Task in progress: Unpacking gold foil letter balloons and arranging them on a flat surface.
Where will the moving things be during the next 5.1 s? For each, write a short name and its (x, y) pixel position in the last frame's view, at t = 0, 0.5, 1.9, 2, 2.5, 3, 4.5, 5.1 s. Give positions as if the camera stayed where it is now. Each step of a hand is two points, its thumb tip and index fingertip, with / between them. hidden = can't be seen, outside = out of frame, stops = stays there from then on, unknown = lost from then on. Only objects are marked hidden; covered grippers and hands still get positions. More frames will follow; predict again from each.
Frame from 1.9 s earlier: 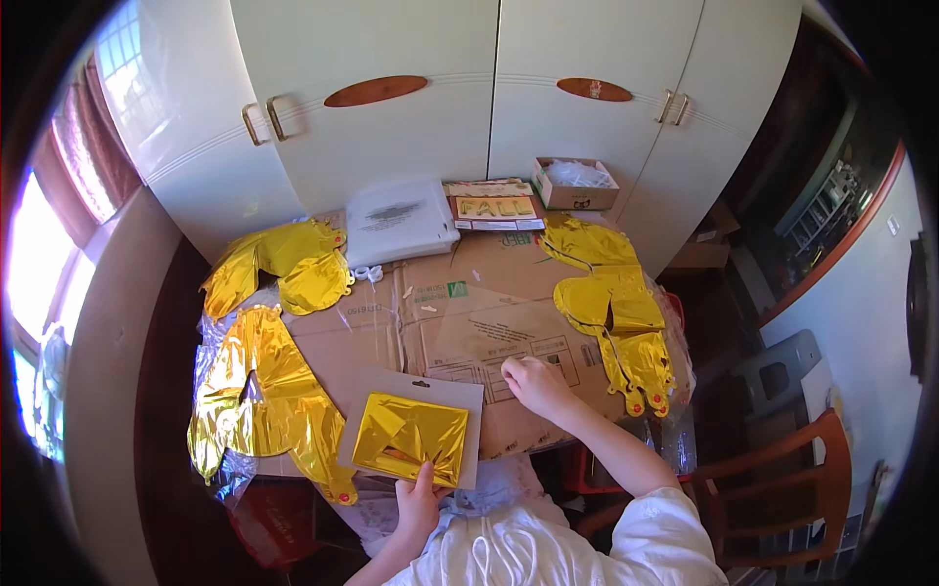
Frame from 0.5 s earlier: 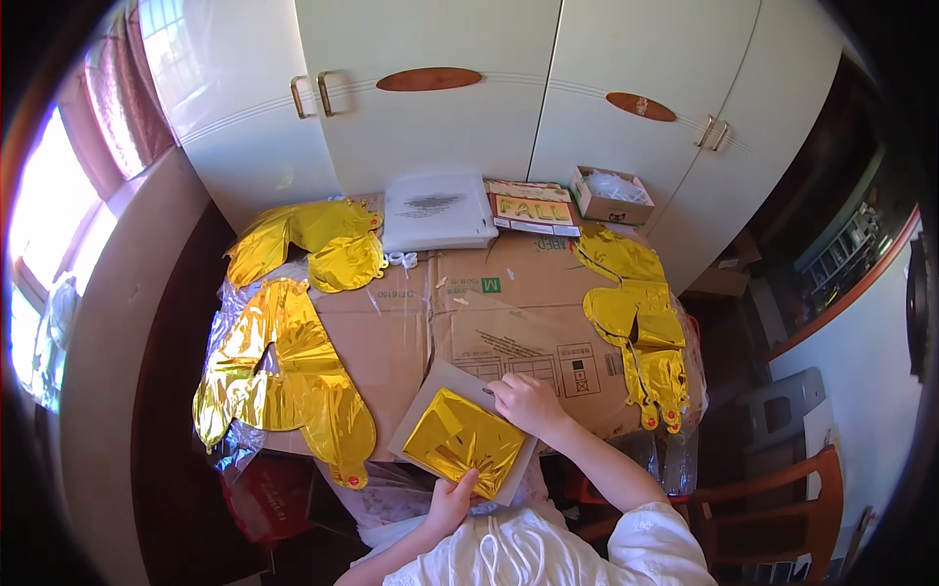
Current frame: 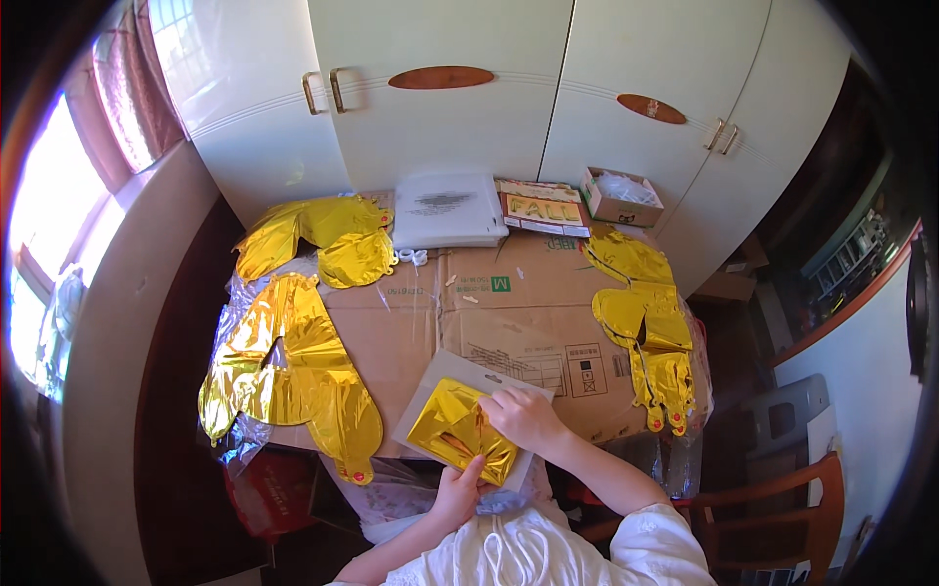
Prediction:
folded gold foil balloons on backing card: (467, 426) (471, 405) (444, 384) (442, 377) (480, 385) (491, 406) stops
clear plastic bag with printed warning: (502, 372) (492, 379) (446, 360) (443, 354) (481, 376) (491, 399) stops
left hand: (480, 458)/(487, 449) (479, 440)/(488, 435) (465, 420)/(470, 411) (455, 412)/(467, 405) (489, 422)/(508, 429) (451, 464)/(453, 428) (502, 455)/(510, 439) (463, 463)/(468, 439)
right hand: (495, 412)/(493, 406) (482, 427)/(475, 416) (488, 440)/(496, 403) (503, 448)/(538, 395) (527, 431)/(521, 416) (546, 446)/(541, 441) (508, 458)/(495, 459) (522, 482)/(510, 483)

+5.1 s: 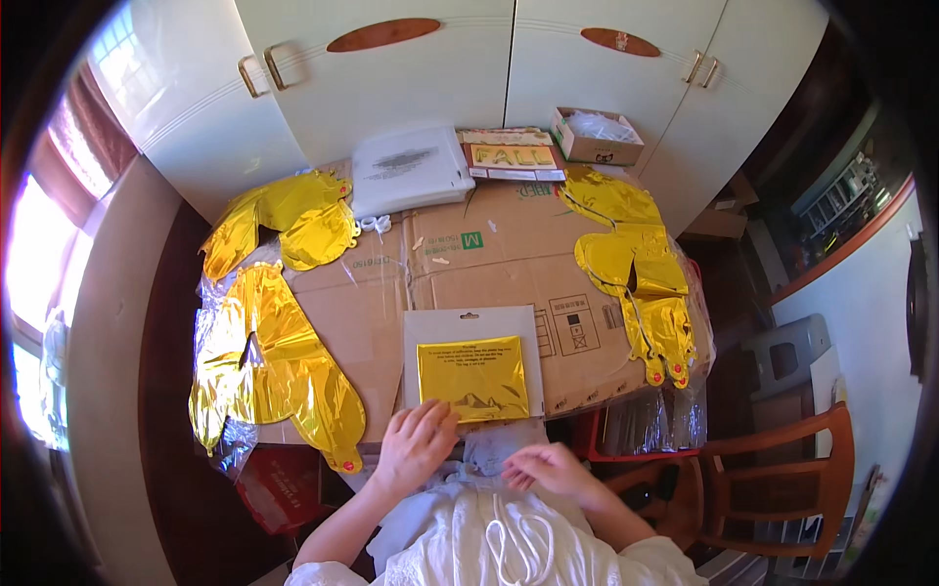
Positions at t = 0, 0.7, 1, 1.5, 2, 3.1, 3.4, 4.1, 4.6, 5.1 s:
left hand: (453, 439)/(454, 414) (450, 424)/(437, 369) (444, 427)/(444, 405) (437, 420)/(439, 409) (432, 423)/(439, 407) (429, 419)/(435, 406) (437, 421)/(437, 407) (490, 390)/(468, 338) (477, 384)/(465, 337) (466, 383)/(449, 336)

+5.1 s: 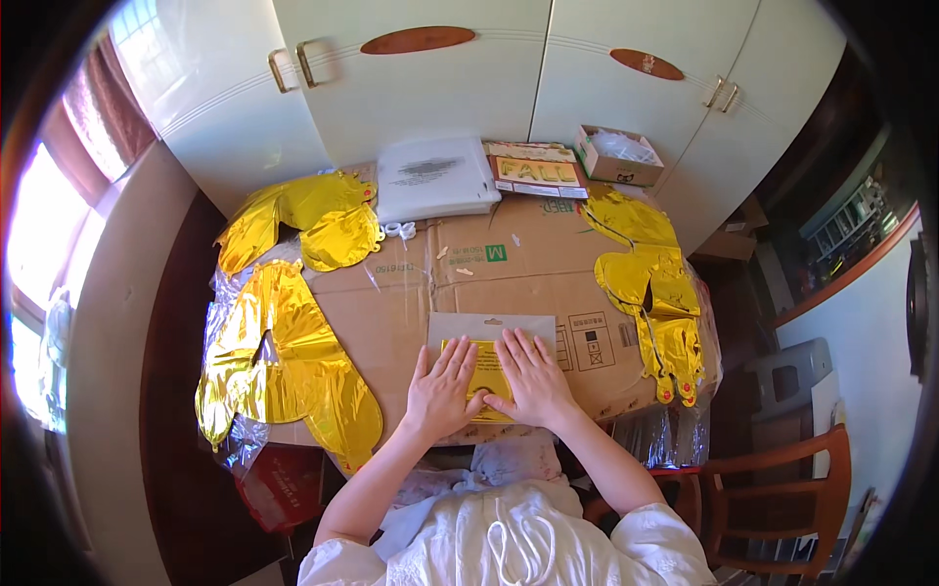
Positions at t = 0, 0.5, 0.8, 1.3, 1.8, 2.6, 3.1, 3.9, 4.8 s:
folded gold foil balloons on backing card: (491, 372) (491, 372) (491, 371) (499, 360) (501, 348) (507, 331) (503, 314) (575, 327) (534, 361)
clear plastic bag with printed warning: (491, 372) (491, 372) (491, 371) (499, 360) (501, 348) (507, 334) (503, 314) (575, 327) (534, 361)
left hand: (483, 393)/(469, 345) (482, 254)/(478, 247) (499, 257)/(494, 249) (455, 406)/(462, 389) (455, 391)/(459, 385) (467, 362)/(471, 351) (504, 406)/(475, 360) (573, 427)/(559, 386) (514, 401)/(509, 385)
right hand: (486, 398)/(503, 339) (488, 394)/(509, 334) (491, 401)/(495, 357) (497, 415)/(498, 372) (516, 394)/(502, 373) (547, 341)/(526, 325) (543, 350)/(529, 324) (544, 395)/(550, 356) (500, 391)/(526, 355)

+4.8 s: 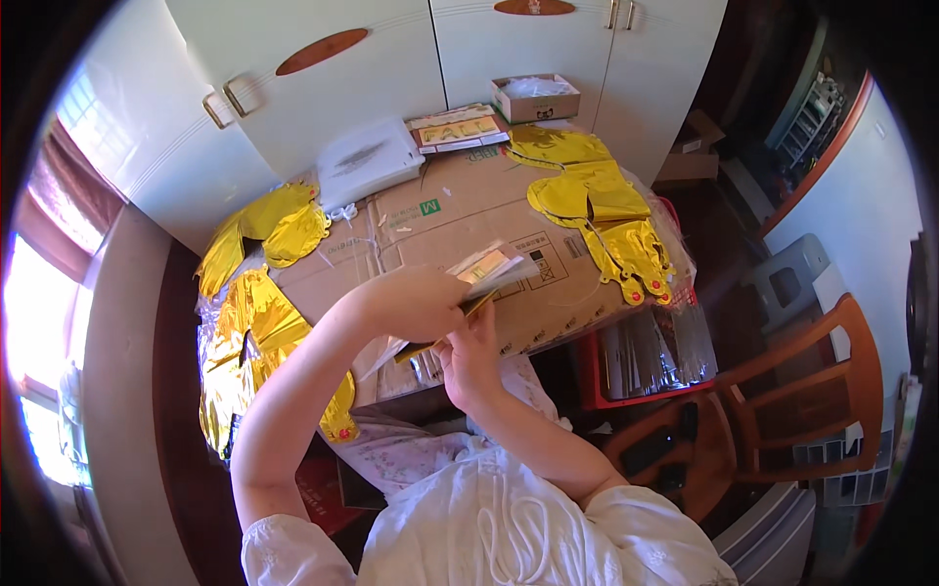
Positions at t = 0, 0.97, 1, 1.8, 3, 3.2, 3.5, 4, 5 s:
folded gold foil balloons on backing card: (477, 286) (437, 261) (438, 260) (385, 267) (427, 291) (440, 285) (440, 285) (440, 285) (451, 284)
clear plastic bag with printed warning: (477, 286) (447, 248) (446, 249) (385, 267) (427, 291) (440, 285) (440, 285) (440, 285) (451, 284)
left hand: (449, 315)/(448, 307) (408, 281)/(417, 232) (409, 282)/(419, 234) (390, 337)/(390, 297) (417, 388)/(427, 364) (403, 279)/(405, 264) (450, 189)/(453, 182) (466, 166)/(466, 166) (467, 180)/(467, 173)
right hand: (438, 312)/(465, 280) (413, 293)/(447, 249) (412, 294)/(445, 249) (392, 337)/(355, 308) (448, 339)/(430, 322) (459, 333)/(437, 316) (465, 329)/(444, 313) (463, 335)/(445, 317) (492, 260)/(484, 244)

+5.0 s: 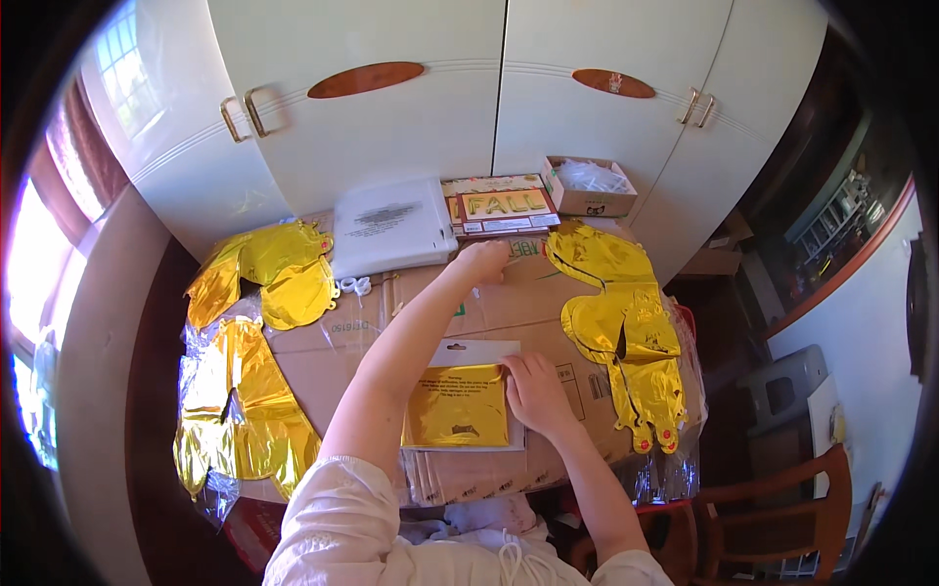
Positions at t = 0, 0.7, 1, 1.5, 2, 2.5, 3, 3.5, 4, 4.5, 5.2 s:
left hand: (495, 270)/(496, 261) (400, 388)/(396, 382) (383, 408)/(378, 398) (393, 473)/(383, 476) (394, 462)/(383, 471) (391, 460)/(383, 465) (390, 451)/(380, 454) (391, 462)/(381, 459) (394, 443)/(391, 442) (450, 423)/(434, 374) (453, 428)/(436, 373)
right hand: (508, 383)/(503, 365) (507, 366)/(505, 361) (508, 365)/(506, 361) (464, 451)/(454, 414) (464, 443)/(453, 416) (464, 440)/(453, 416) (464, 440)/(450, 421) (464, 441)/(450, 421) (463, 443)/(449, 421) (494, 392)/(491, 380) (490, 397)/(489, 380)

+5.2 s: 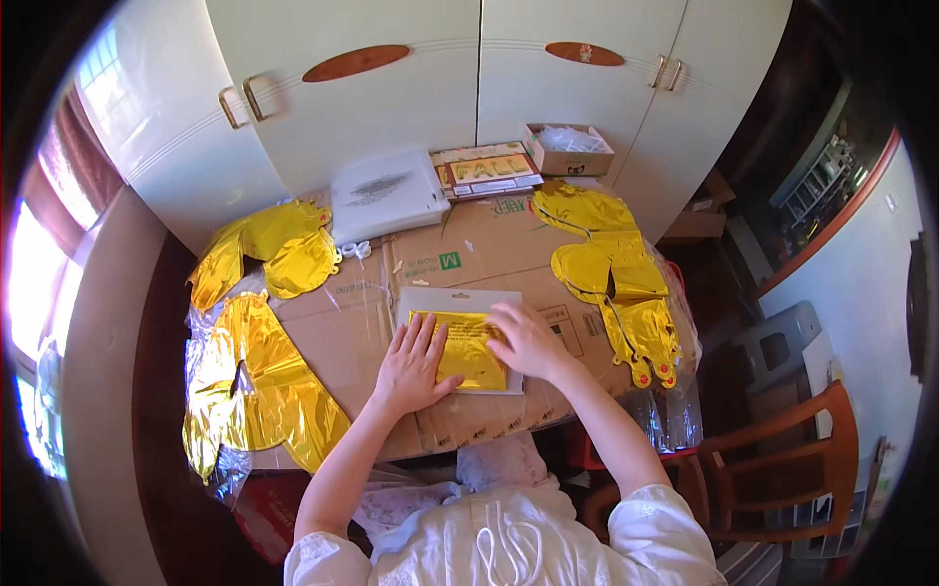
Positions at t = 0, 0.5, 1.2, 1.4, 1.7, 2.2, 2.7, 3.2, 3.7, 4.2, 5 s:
folded gold foil balloons on backing card: (461, 344) (454, 346) (452, 350) (452, 350) (452, 350) (452, 350) (452, 350) (450, 355) (457, 371) (461, 375) (460, 379)
clear plastic bag with printed warning: (461, 344) (454, 346) (452, 350) (452, 350) (452, 350) (452, 350) (452, 350) (450, 355) (457, 371) (461, 375) (460, 379)
left hand: (460, 375)/(440, 323) (500, 413)/(499, 403) (517, 420)/(514, 412) (517, 418)/(517, 412) (515, 414)/(518, 406) (521, 416)/(524, 409) (519, 418)/(521, 408) (513, 433)/(522, 427) (240, 452)/(233, 456) (408, 466)/(418, 439) (408, 443)/(407, 442)
right hand: (493, 341)/(491, 325) (508, 377)/(498, 362) (509, 388)/(496, 375) (511, 388)/(496, 374) (509, 389)/(495, 376) (508, 390)/(495, 376) (510, 390)/(495, 376) (509, 392)/(495, 379) (521, 400)/(505, 389) (539, 448)/(514, 406) (527, 417)/(530, 406)

